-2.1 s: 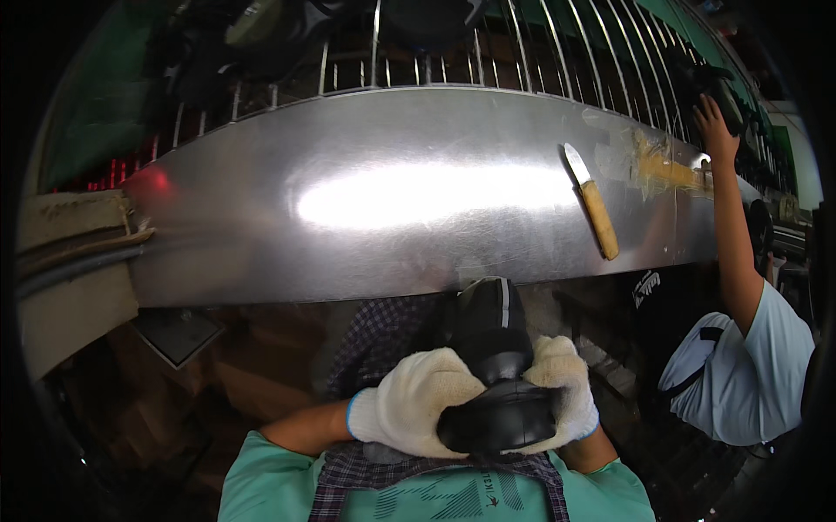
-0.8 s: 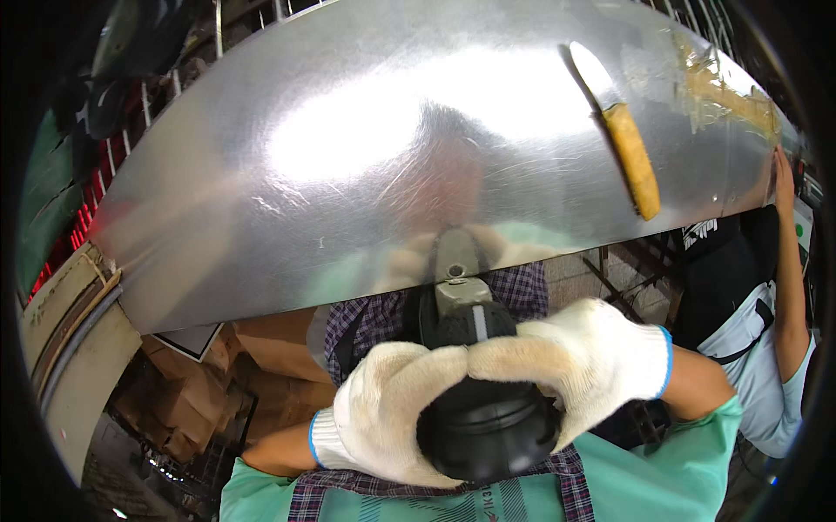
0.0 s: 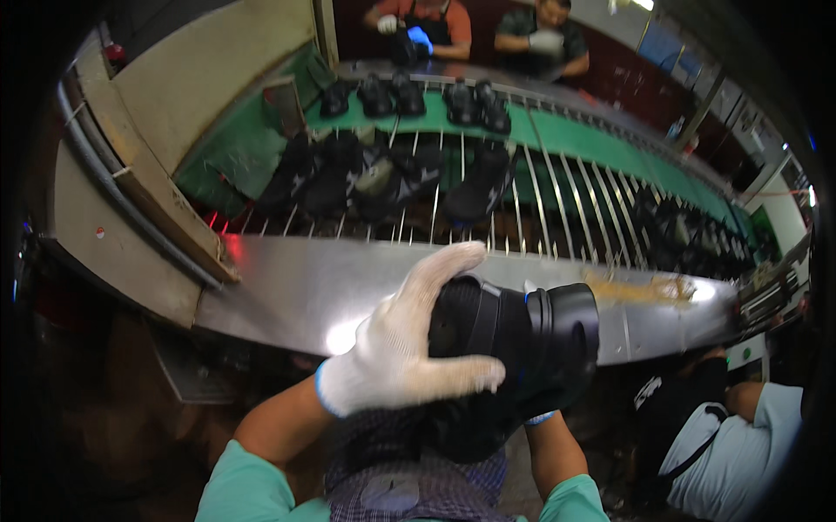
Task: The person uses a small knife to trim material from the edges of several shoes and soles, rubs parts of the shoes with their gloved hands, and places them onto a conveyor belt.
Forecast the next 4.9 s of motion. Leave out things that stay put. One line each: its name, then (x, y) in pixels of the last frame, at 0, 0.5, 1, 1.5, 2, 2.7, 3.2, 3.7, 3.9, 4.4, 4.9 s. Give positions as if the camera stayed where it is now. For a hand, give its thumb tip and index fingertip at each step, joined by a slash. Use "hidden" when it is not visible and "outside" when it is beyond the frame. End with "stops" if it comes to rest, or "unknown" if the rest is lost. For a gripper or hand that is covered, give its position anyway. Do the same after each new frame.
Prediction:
black sneaker with attached sole: (503, 359) (491, 265) (526, 282) (373, 281) (391, 330) (405, 320) (416, 311) (391, 287) (386, 312) (399, 311) (410, 316)
small wooden-handled knife: (530, 287) (530, 287) (530, 287) (536, 316) (530, 299) (360, 385) (524, 315) (514, 314) (509, 314) (460, 332) (574, 293)
left hand: (493, 379)/(466, 246) (500, 274)/(466, 193) (542, 349)/(548, 272) (331, 251)/(296, 227) (360, 389)/(326, 345) (360, 361)/(361, 286) (437, 331)/(441, 260) (350, 331)/(342, 211) (308, 339)/(296, 274) (390, 339)/(390, 269) (384, 346)/(388, 279)
right hand: (501, 352)/(501, 313) (524, 247)/(567, 196) (553, 261)/(569, 215) (537, 330)/(551, 306) (543, 324)/(547, 301) (359, 404)/(384, 398) (508, 322)/(524, 310) (498, 324)/(513, 309) (495, 324)/(493, 312) (460, 356)/(473, 335) (552, 305)/(563, 298)

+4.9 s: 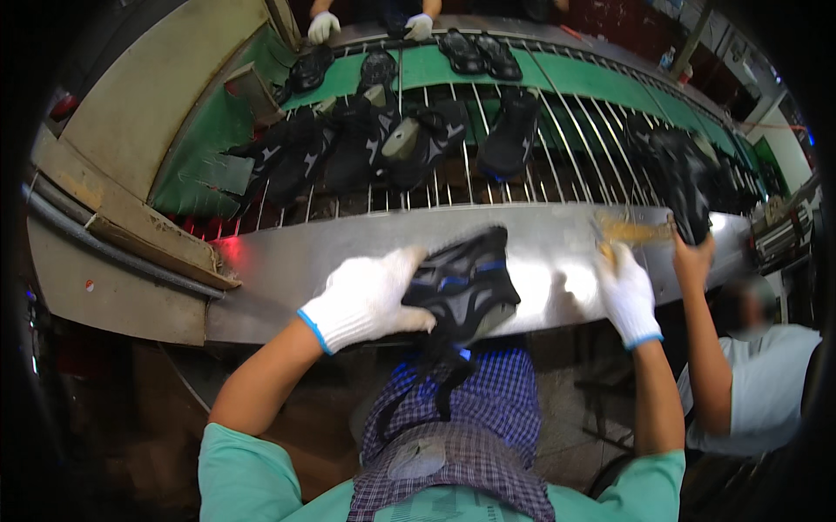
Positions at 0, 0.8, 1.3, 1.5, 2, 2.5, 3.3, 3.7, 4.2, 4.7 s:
small wooden-handled knife: (605, 248) (479, 287) (481, 285) (472, 286) (471, 285) (520, 334) (495, 257) (484, 297) (496, 280) (523, 301)
left hand: (426, 325)/(417, 254) (435, 314)/(433, 235) (438, 311)/(447, 250) (431, 309)/(442, 253) (429, 303)/(444, 261) (443, 312)/(465, 262) (480, 286)/(455, 205) (471, 263)/(468, 207) (472, 276)/(477, 226) (476, 291)/(485, 260)
right hand: (584, 261)/(593, 250) (479, 298)/(485, 294) (484, 303)/(475, 269) (484, 305)/(464, 273) (495, 300)/(476, 272) (521, 359)/(531, 323) (496, 273)/(481, 264) (481, 314)/(483, 272) (497, 290)/(496, 269) (524, 319)/(524, 297)

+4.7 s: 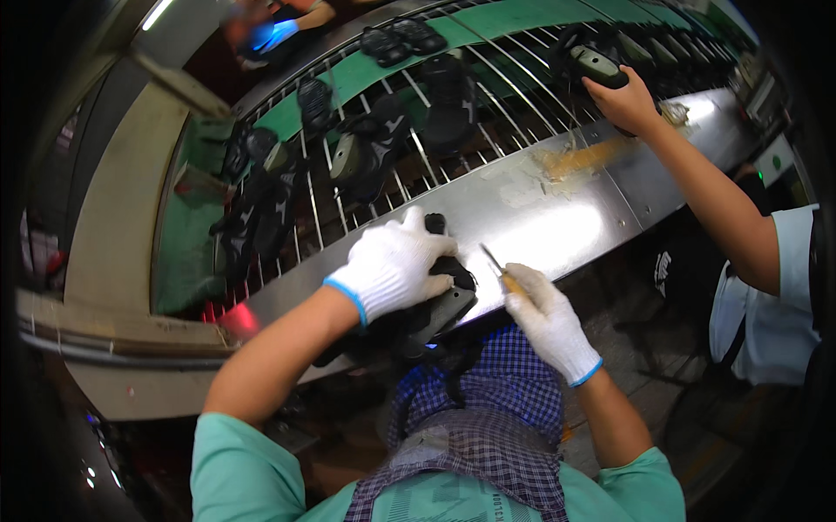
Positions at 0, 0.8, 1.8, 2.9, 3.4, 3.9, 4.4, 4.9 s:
black sneaker with attached sole: (418, 298) (375, 303) (400, 292) (376, 302) (375, 290) (374, 286) (383, 288) (371, 296)
small wooden-handled knife: (507, 278) (481, 269) (474, 260) (426, 328) (401, 300) (406, 285) (431, 216) (410, 285)
left hand: (444, 286)/(449, 250) (361, 289)/(352, 234) (402, 298)/(405, 255) (358, 320)/(357, 277) (364, 329)/(359, 274) (365, 327)/(363, 266) (371, 324)/(373, 270) (358, 275)/(341, 272)
right hand: (509, 298)/(509, 272) (488, 291)/(481, 256) (482, 278)/(472, 243) (419, 338)/(416, 332) (399, 311)/(401, 298) (409, 306)/(408, 274) (442, 234)/(412, 205) (423, 302)/(405, 274)

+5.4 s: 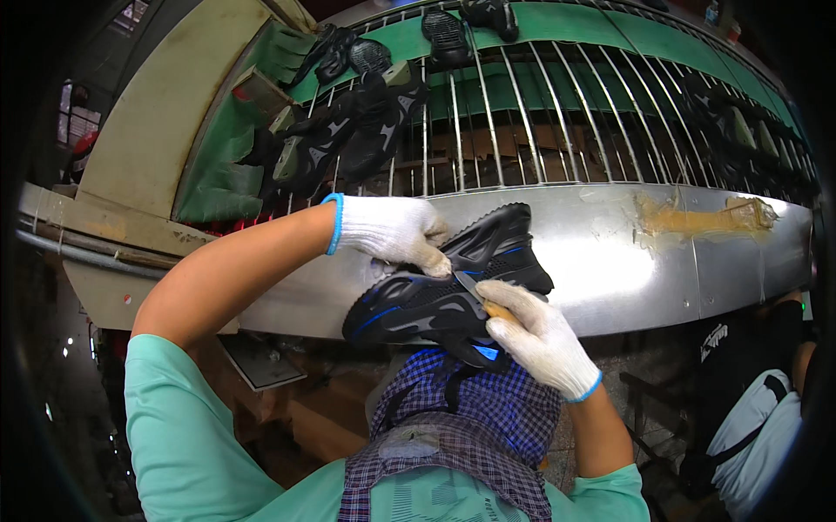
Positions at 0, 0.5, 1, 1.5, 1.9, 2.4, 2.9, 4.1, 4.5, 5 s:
black sneaker with attached sole: (451, 284) (451, 288) (453, 290) (455, 281) (461, 280) (496, 273) (471, 285) (627, 112) (653, 98) (653, 98)
small wooden-handled knife: (489, 304) (490, 296) (502, 319) (516, 316) (473, 331) (445, 324) (622, 247) (609, 222) stops
black rubber sole: (445, 37) (445, 37) (445, 37) (445, 37) (445, 37) (445, 37) (445, 37) (445, 37) (445, 37) (395, 37)
left hand: (451, 275)/(411, 251) (450, 279)/(411, 252) (453, 284)/(418, 264) (461, 230)/(434, 234) (411, 335)/(395, 255) (428, 330)/(419, 261) (349, 349)/(323, 303) (320, 296)/(309, 281) (327, 295)/(317, 288) (324, 302)/(314, 287)
right hand: (493, 326)/(485, 290) (522, 331)/(501, 294) (494, 342)/(500, 302) (511, 339)/(520, 294) (482, 355)/(476, 308) (464, 348)/(448, 307) (623, 244)/(633, 208) (646, 106)/(623, 111) (490, 74)/(469, 36) (406, 76)/(401, 66)

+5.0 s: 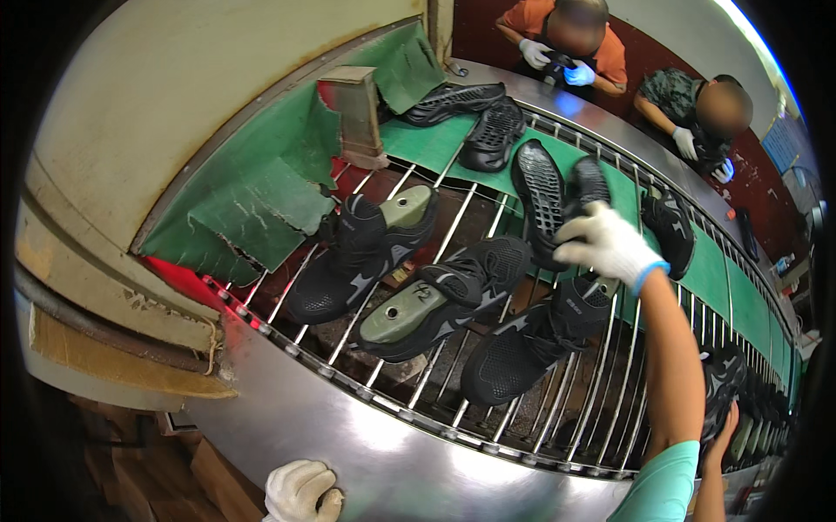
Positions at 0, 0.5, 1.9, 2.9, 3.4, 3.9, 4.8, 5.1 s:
black rubber sole: (539, 198) (555, 245) (257, 431) stops
black rubber sole: (588, 198) (590, 221) (362, 478) (359, 473) (374, 466) (380, 428) outside outside
black shoe upper on a last: (536, 342) (536, 342) (536, 342) (550, 437) (527, 518) outside outside outside
left hand: (334, 490)/(331, 476) (340, 486)/(332, 473) (352, 504)/(332, 468) (354, 489)/(345, 469) (354, 466)/(350, 451) (390, 363)/(365, 309) outside outside
right hand: (569, 261)/(567, 238) (583, 287)/(594, 257) (438, 497)/(461, 457) (727, 348)/(683, 379) (550, 503)/(561, 475) outside outside outside

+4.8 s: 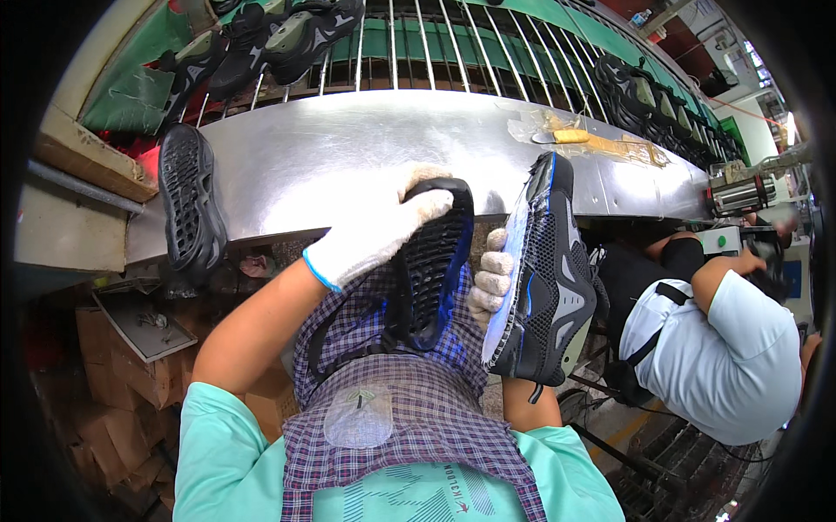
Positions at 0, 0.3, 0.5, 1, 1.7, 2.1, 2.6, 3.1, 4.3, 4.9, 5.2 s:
black rubber sole: (428, 265) (431, 247) (430, 249) (428, 248) (415, 257) (424, 266) (446, 252) (466, 264) hidden (473, 223) (470, 250)
black shoe upper on a last: (542, 274) (548, 270) (552, 268) (476, 303) (456, 311) (462, 311) (493, 296) (493, 298) hidden (421, 293) (426, 280)
left hand: (445, 201)/(449, 179) (438, 182)/(440, 134) (436, 200)/(446, 151) (441, 207)/(459, 182) (422, 229)/(444, 206) (431, 229)/(451, 213) (432, 283)/(439, 210) (444, 291)/(468, 237) (446, 208)/(455, 157) (423, 210)/(410, 160) (418, 241)/(400, 186)
right hand: (552, 254)/(502, 231) (550, 263)/(504, 232) (556, 259)/(504, 232) (509, 278)/(458, 267) (488, 297)/(437, 276) (492, 294)/(445, 272) (530, 291)/(467, 276) (547, 294)/(488, 271) unknown

